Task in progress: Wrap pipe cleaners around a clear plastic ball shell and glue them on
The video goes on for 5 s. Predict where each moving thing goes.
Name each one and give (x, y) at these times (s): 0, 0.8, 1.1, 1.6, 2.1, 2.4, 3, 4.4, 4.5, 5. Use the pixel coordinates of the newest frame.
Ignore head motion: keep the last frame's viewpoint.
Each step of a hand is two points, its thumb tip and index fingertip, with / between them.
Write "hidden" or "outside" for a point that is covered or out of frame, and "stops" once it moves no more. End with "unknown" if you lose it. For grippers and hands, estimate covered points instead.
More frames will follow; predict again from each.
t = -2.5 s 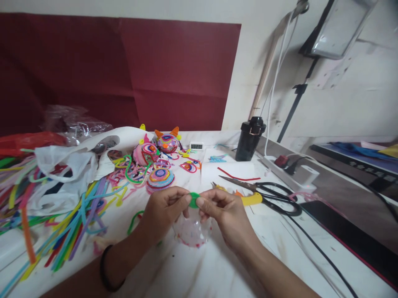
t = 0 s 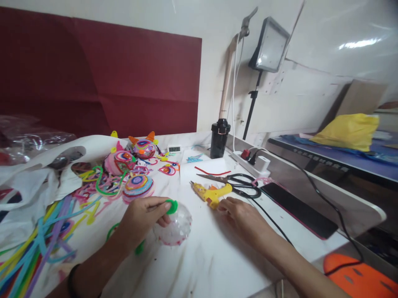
yellow hot glue gun: (211, 195) (206, 197) (206, 198) (222, 184) (223, 198) (221, 201) (221, 204) (227, 205) stops
left hand: (172, 205)/(174, 205) (174, 205)/(176, 204) (172, 203)/(174, 203) (169, 201)/(173, 202) (163, 198)/(170, 201) (160, 200)/(169, 199) (163, 206)/(169, 202) (163, 212)/(171, 204) (162, 211)/(170, 204) (160, 215)/(166, 205)
right hand: (229, 213)/(219, 211) (225, 198)/(209, 191) (223, 196)/(210, 194) (223, 200)/(212, 194) (227, 211)/(218, 222) (227, 214)/(216, 221) (228, 215)/(216, 220) (233, 218)/(223, 218) (234, 218)/(223, 217) (233, 219)/(221, 220)

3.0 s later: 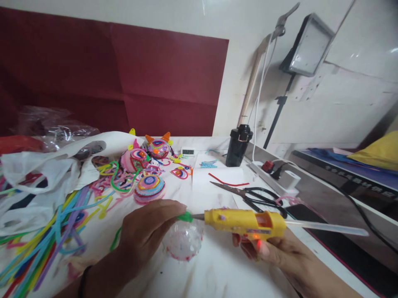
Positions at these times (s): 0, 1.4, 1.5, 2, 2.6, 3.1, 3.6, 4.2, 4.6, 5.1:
green pipe cleaner coil: (185, 217) (186, 218) (187, 218) (187, 218) (188, 218) (187, 217) (186, 216) (184, 209) (185, 209) (187, 211)
yellow hot glue gun: (244, 224) (250, 226) (250, 226) (249, 226) (251, 225) (252, 212) (236, 194) (226, 206) stops
left hand: (178, 216)/(184, 212) (177, 222)/(186, 215) (176, 222)/(185, 215) (172, 224)/(180, 214) (172, 225)/(179, 213) (176, 220)/(180, 213) (177, 214)/(184, 211) (177, 208)/(181, 207) (181, 210)/(184, 210) (182, 209)/(188, 211)
right hand: (254, 241)/(236, 242) (258, 245)/(243, 240) (260, 244)/(243, 239) (259, 247)/(241, 242) (265, 245)/(238, 236) (266, 223)/(238, 232) (235, 192)/(236, 208) (224, 204)/(230, 210) (193, 215)/(193, 219) (194, 211)/(196, 221)

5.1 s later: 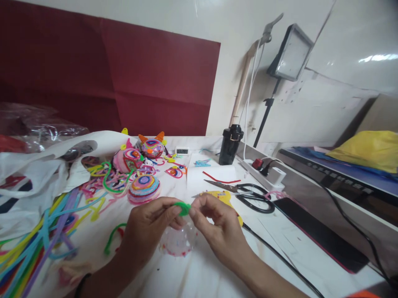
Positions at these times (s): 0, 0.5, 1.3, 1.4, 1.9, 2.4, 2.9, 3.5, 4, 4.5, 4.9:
green pipe cleaner coil: (183, 208) (184, 213) (184, 216) (184, 216) (183, 214) (185, 209) (184, 211) (185, 209) (183, 209) (184, 210) (185, 212)
left hand: (179, 206)/(184, 207) (180, 207)/(184, 216) (180, 210)/(183, 219) (179, 211)/(183, 217) (181, 210)/(186, 219) (183, 207)/(182, 210) (180, 209)/(181, 211) (183, 210)/(181, 204) (184, 213)/(181, 205) (182, 217)/(183, 209) (182, 218)/(184, 212)

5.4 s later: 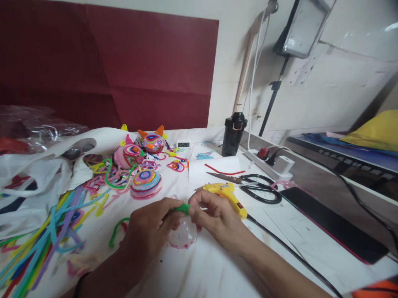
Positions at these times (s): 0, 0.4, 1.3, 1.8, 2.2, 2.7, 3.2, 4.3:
green pipe cleaner coil: (183, 209) (183, 212) (184, 212) (184, 213) (185, 211) (185, 213) (180, 204) (173, 204)
left hand: (178, 212)/(183, 209) (176, 216)/(186, 212) (179, 215)/(184, 203) (182, 217)/(183, 203) (187, 203)/(184, 211) (186, 203)/(184, 215) (179, 198)/(178, 218) (175, 194)/(174, 209)
right hand: (186, 210)/(191, 215) (184, 217)/(191, 219) (185, 212)/(189, 215) (186, 212)/(189, 215) (190, 211)/(190, 212) (187, 210)/(191, 213) (182, 200)/(187, 207) (173, 197)/(179, 206)

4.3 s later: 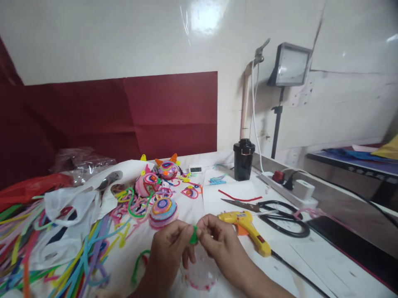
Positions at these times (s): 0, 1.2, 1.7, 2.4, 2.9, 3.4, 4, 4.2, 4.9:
green pipe cleaner coil: (193, 235) (198, 241) (197, 241) (196, 232) (195, 233) (195, 237) (197, 233) (198, 232) (193, 225)
left hand: (195, 225)/(195, 240) (200, 228)/(198, 252) (200, 229)/(199, 249) (196, 224)/(196, 235) (198, 230)/(197, 234) (197, 233)/(197, 241) (199, 226)/(198, 233) (200, 226)/(200, 232) (193, 233)/(190, 218)
right hand: (194, 228)/(199, 238) (198, 232)/(200, 246) (196, 234)/(199, 247) (200, 228)/(201, 236) (200, 231)/(200, 238) (201, 238)/(200, 246) (201, 233)/(201, 240) (202, 230)/(202, 238) (205, 224)/(207, 225)

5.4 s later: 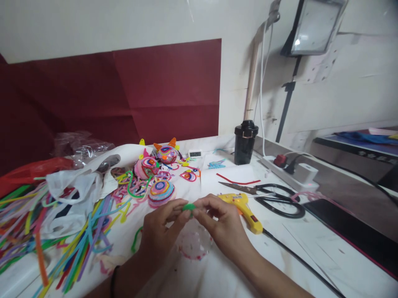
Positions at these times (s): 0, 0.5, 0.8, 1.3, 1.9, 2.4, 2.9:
green pipe cleaner coil: (189, 207) (187, 211) (188, 210) (188, 212) (206, 191) (190, 220) (189, 223)
left hand: (189, 213)/(188, 205) (186, 204)/(185, 205) (186, 202)/(185, 207) (188, 205)/(187, 211) (196, 252)/(192, 206) (194, 256)/(187, 208) (185, 244)/(186, 211)
right hand: (193, 210)/(191, 211) (190, 214)/(192, 217) (192, 211)/(195, 219) (190, 212)/(194, 221) (209, 193)/(212, 201) (200, 225)/(199, 227) (200, 233)/(193, 226)

